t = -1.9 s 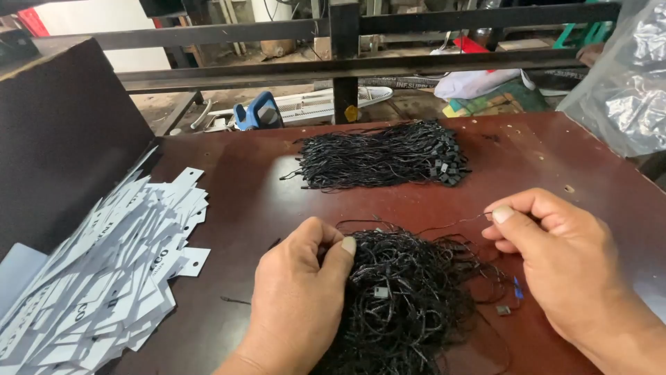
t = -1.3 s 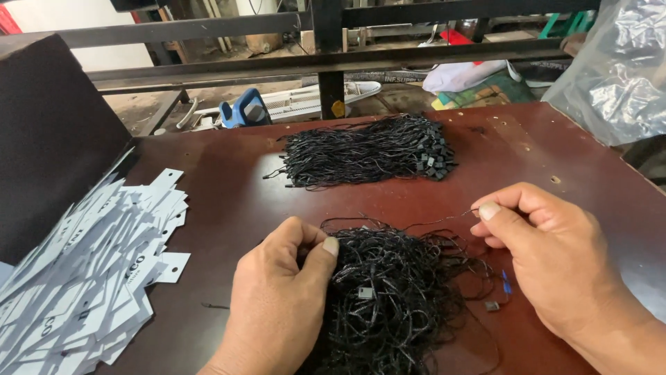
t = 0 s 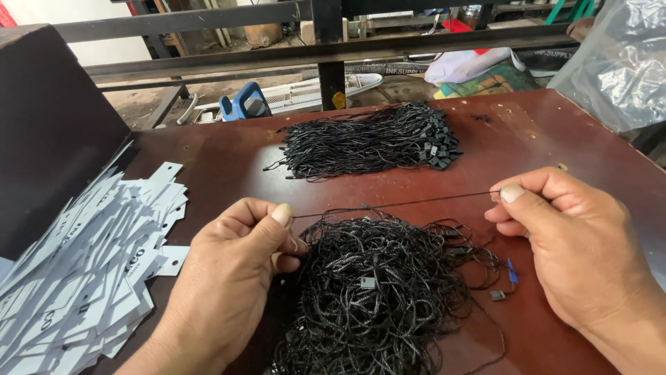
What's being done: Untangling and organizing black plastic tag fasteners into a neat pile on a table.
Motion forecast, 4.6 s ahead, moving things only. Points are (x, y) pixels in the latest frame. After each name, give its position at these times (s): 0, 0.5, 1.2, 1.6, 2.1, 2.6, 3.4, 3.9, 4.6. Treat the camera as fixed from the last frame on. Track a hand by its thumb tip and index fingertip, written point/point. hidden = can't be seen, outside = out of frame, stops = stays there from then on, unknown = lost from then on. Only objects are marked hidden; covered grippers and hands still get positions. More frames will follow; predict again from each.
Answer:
black string tag fastener: (395, 203) (409, 215) (395, 194) (383, 154) (368, 110) (367, 122) hidden hidden hidden
left hand: (285, 206)/(283, 226) (304, 224)/(308, 233) (291, 208)/(302, 210) (273, 171)/(299, 156) (286, 111)/(285, 126) (291, 138)/(294, 146) (352, 251)/(343, 247) stops
right hand: (509, 189)/(495, 196) (506, 191)/(494, 196) (506, 173)/(496, 175) (474, 133)/(472, 141) (447, 106)/(449, 108) (435, 113)/(434, 111) (428, 258)/(414, 250) (430, 265)/(414, 253) (452, 239)/(434, 240)

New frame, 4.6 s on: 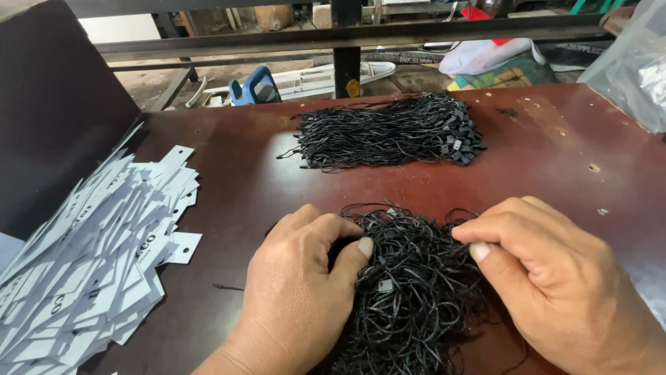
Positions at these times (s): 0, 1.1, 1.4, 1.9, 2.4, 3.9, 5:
black string tag fastener: hidden (464, 233) (468, 231) (492, 196) (532, 179) (411, 153) (401, 119)
tangled heap of black tag fasteners: (398, 290) (427, 287) (435, 287) (469, 298) (447, 309) (378, 285) (378, 285)
left hand: (365, 243)/(358, 245) (445, 287)/(428, 253) (426, 273)/(426, 231) (504, 228)/(492, 200) (466, 262)/(457, 281) (324, 144)/(316, 179) (308, 134)/(304, 153)
right hand: (479, 239)/(459, 238) (479, 234)/(472, 228) (495, 226)/(500, 212) (525, 157)/(520, 157) outside/(646, 59) (514, 155)/(489, 167) (496, 105)/(500, 104)

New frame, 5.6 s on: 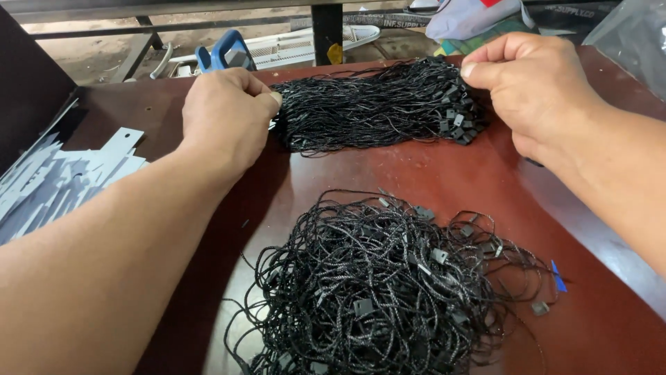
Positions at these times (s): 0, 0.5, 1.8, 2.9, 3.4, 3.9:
black string tag fastener: hidden hidden (489, 231) (473, 224) (489, 213) (555, 154)
tangled heap of black tag fasteners: (373, 290) (373, 290) (398, 297) (474, 330) (428, 310) (490, 328)
left hand: (270, 100)/(271, 111) (262, 109)/(274, 110) (353, 228)/(362, 218) (494, 261)/(493, 160) (431, 197)/(428, 224) (557, 188)/(549, 219)
right hand: (462, 72)/(466, 69) (526, 98)/(511, 85) (525, 232)/(510, 232) (490, 211)/(453, 191) (524, 185)/(526, 161) (609, 90)/(590, 89)

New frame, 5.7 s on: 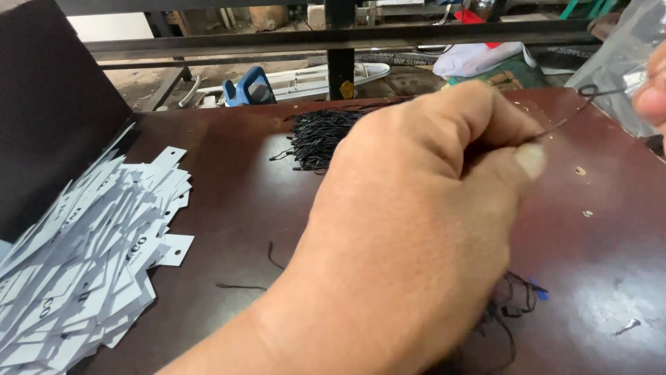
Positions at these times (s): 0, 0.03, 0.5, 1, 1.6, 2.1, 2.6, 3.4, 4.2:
black string tag fastener: (578, 109) (594, 95) (472, 221) (476, 190) (421, 199) (432, 143) (388, 130) (381, 119) hidden
tangled heap of black tag fasteners: (468, 328) (399, 297) stops
left hand: (454, 202)/(447, 217) (453, 201)/(444, 213) (442, 202)/(448, 224) (448, 175)/(445, 196) (356, 174)/(363, 164) (364, 149)/(366, 171) (308, 140)/(307, 156) (306, 132)/(307, 141) (339, 223)/(339, 228)

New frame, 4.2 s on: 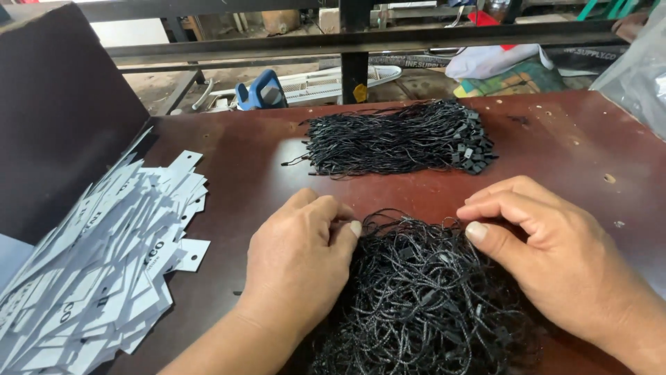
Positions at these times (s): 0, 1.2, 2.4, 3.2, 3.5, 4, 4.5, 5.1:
black string tag fastener: hidden hidden (479, 224) (497, 188) (478, 203) (452, 214) (484, 232) (505, 211)
tangled heap of black tag fasteners: (414, 300) (426, 280) (428, 292) (472, 316) (464, 316) (448, 316) (453, 307) (492, 343)
left hand: (353, 224)/(353, 229) (369, 197)/(349, 220) (376, 221)/(362, 228) (504, 205)/(481, 165) (445, 210)/(445, 231) (409, 191)/(418, 215) (422, 258)/(434, 255) (534, 222)/(516, 188)
right hand: (475, 231)/(461, 219) (479, 237)/(461, 222) (498, 226)/(486, 217) (505, 171)/(493, 153) (514, 198)/(492, 179) (521, 246)/(498, 253) (534, 215)/(506, 214) (527, 185)/(504, 181)

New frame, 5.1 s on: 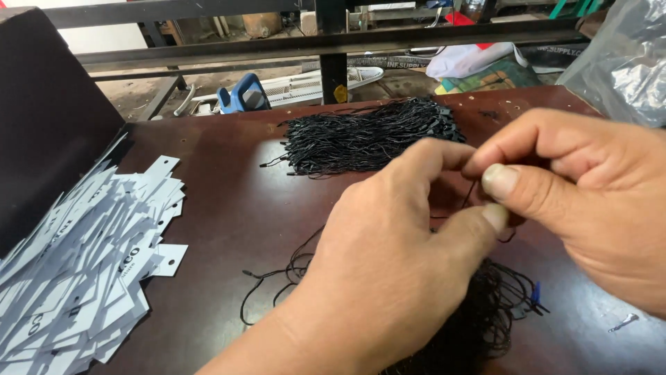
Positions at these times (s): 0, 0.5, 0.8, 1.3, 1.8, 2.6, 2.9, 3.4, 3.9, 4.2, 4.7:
black string tag fastener: (468, 198) (494, 172) (492, 167) (461, 172) (469, 186) (393, 199) (400, 192) (395, 182) (383, 113) (374, 108) hidden
tangled heap of black tag fasteners: (458, 323) (461, 304) (399, 292) stops
left hand: (488, 205)/(476, 176) (422, 264)/(422, 227) (460, 193)/(471, 207) (409, 190)/(409, 164) (429, 144)/(431, 142) (287, 193)/(304, 192) (300, 188)/(307, 187) (283, 178)/(293, 169) (293, 131)/(300, 120) (281, 129)/(300, 116) (267, 128)/(290, 119)
right hand: (488, 173)/(468, 170) (574, 119)/(562, 90) (543, 136)/(531, 119) (535, 181)/(524, 168) (516, 196)/(496, 189) (511, 193)/(495, 185) (521, 189)/(499, 177) (513, 176)/(512, 166) (470, 99)/(472, 95) (449, 92)/(450, 90) (469, 103)/(465, 97)

